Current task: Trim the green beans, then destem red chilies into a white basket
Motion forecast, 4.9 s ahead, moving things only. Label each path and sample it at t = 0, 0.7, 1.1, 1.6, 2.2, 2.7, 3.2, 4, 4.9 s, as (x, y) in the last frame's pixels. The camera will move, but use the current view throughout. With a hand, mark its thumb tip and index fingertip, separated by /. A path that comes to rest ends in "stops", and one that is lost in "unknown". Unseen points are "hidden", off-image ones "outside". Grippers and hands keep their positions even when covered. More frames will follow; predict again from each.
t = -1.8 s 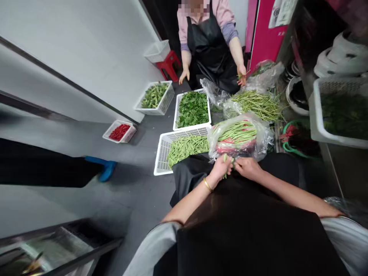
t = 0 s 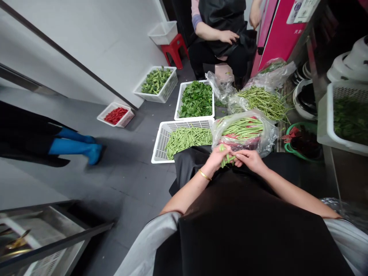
handful of snapped green bean pieces: (226, 157) (221, 153) (220, 154) (221, 161) (227, 156) (222, 156) (227, 160) (232, 158) (220, 152)
left hand: (231, 145)/(228, 150) (226, 144)/(223, 147) (229, 145)/(229, 148) (232, 152)/(229, 154) (235, 144)/(230, 148) (226, 143)/(222, 146) (234, 152)/(235, 156) (236, 161)/(232, 162) (228, 144)/(229, 147)
right hand: (237, 154)/(234, 157) (236, 157)/(236, 157) (242, 128)/(241, 129) (245, 132)/(243, 132) (238, 154)/(239, 150) (242, 145)/(242, 151) (233, 147)/(232, 149) (236, 158)/(243, 161) (236, 129)/(236, 128)

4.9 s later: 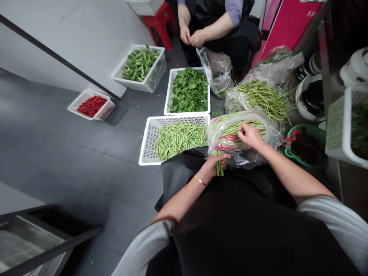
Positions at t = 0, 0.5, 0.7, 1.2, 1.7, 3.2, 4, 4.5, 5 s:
handful of snapped green bean pieces: (219, 163) (223, 172) (224, 177) (224, 178) (223, 172) (228, 168) (229, 179) (227, 188) (228, 178)
long green bean: hidden (228, 159) (232, 166) (238, 167) (232, 167) hidden hidden hidden hidden
long green bean: hidden hidden hidden hidden hidden (239, 154) (231, 160) (247, 170) hidden
left hand: (229, 155)/(230, 157) (230, 159)/(229, 160) (233, 168)/(233, 168) (231, 167)/(231, 171) (236, 169)/(230, 168) (236, 156)/(236, 155) (243, 173)/(236, 171) (241, 182)/(240, 181) (242, 177)/(234, 172)
right hand: (236, 133)/(237, 132) (238, 168)/(238, 170) (233, 198)/(236, 200) (244, 167)/(243, 163) (230, 171)/(233, 167) (252, 161)/(251, 163) (234, 186)/(238, 191) (239, 172)/(238, 171) (236, 187)/(236, 182)

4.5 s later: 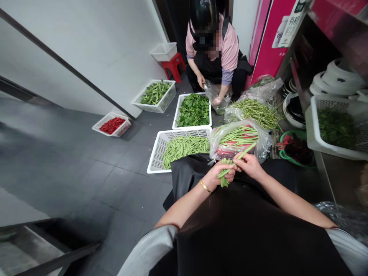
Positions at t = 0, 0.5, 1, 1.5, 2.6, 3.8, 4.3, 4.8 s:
handful of snapped green bean pieces: (225, 173) (225, 166) (222, 165) (219, 162) (226, 171) (218, 162) (224, 168) (224, 162)
long green bean: hidden hidden hidden hidden (234, 159) (233, 157) (230, 168) hidden
left hand: (235, 166)/(235, 168) (236, 163)/(231, 162) (228, 157)/(229, 158) (223, 157)/(226, 155) (235, 162)/(233, 162) (229, 161)/(228, 156) (233, 168)/(233, 163) (231, 156)/(228, 153)
right hand: (234, 158)/(234, 161) (233, 174)/(233, 173) (235, 167)/(240, 172) (241, 144)/(241, 144) (234, 174)/(236, 179) (241, 155)/(246, 162) (232, 166)/(238, 172) (234, 151)/(232, 157)

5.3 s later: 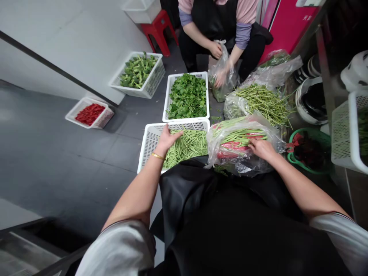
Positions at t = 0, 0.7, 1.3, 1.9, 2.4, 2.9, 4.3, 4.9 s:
clear plastic bag of green beans: (244, 143) (249, 132) (251, 142) (247, 140) (244, 140) (246, 141) (247, 144) (247, 144)
right hand: (250, 144)/(251, 143) (270, 153)/(269, 153) (249, 154)/(248, 150) (256, 128)/(256, 113) (256, 139)/(252, 133) unknown

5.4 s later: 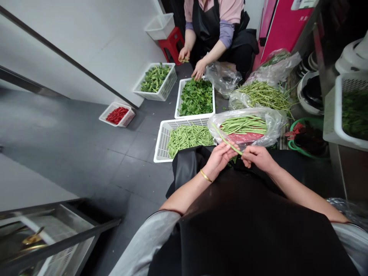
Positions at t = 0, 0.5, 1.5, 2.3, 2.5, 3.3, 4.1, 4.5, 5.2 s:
handful of snapped green bean pieces: hidden hidden hidden (242, 159) (224, 150) (225, 149) (224, 155) (222, 150) (221, 149)
long green bean: (228, 143) (224, 140) (244, 157) hidden hidden hidden hidden hidden hidden
long green bean: hidden hidden hidden hidden hidden (234, 144) (235, 152) (228, 147) hidden
left hand: (232, 145)/(233, 144) (228, 141)/(228, 142) (238, 156)/(233, 159) (245, 158)/(242, 160) (232, 147)/(231, 147) (233, 143)/(234, 144) (236, 156)/(230, 158) (233, 146)/(230, 151) (227, 140)/(227, 146)
right hand: (240, 155)/(243, 161) (248, 155)/(249, 160) (241, 171)/(244, 173) (247, 141)/(244, 150) (240, 148)/(242, 147) (242, 156)/(244, 159) (243, 145)/(243, 147) (238, 158)/(238, 161) (235, 135)/(235, 134)

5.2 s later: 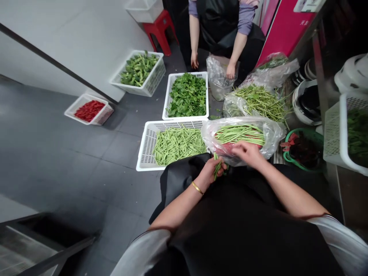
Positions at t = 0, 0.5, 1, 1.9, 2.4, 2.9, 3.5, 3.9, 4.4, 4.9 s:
handful of snapped green bean pieces: (217, 166) (218, 169) (232, 144) (220, 169) (231, 180) (225, 178) (227, 177) (228, 168) (217, 169) (231, 175)
long green bean: hidden hidden hidden (227, 160) (245, 179) (230, 182) hidden hidden hidden hidden
left hand: (224, 156)/(223, 162) (229, 165)/(226, 168) (243, 134)/(242, 139) (234, 163)/(232, 162) (245, 185)/(240, 188) (240, 177)/(235, 176) (239, 182)/(234, 181) (238, 174)/(234, 173) (227, 163)/(222, 165) (247, 170)/(243, 169)
right hand: (232, 149)/(232, 147) (255, 149)/(254, 152) (270, 141)/(266, 146) (235, 181)/(238, 186) (258, 171)/(246, 164) (233, 177)/(235, 174) (238, 181)/(241, 185) (236, 168)/(238, 176) (250, 147)/(253, 148) (240, 194)/(243, 196)

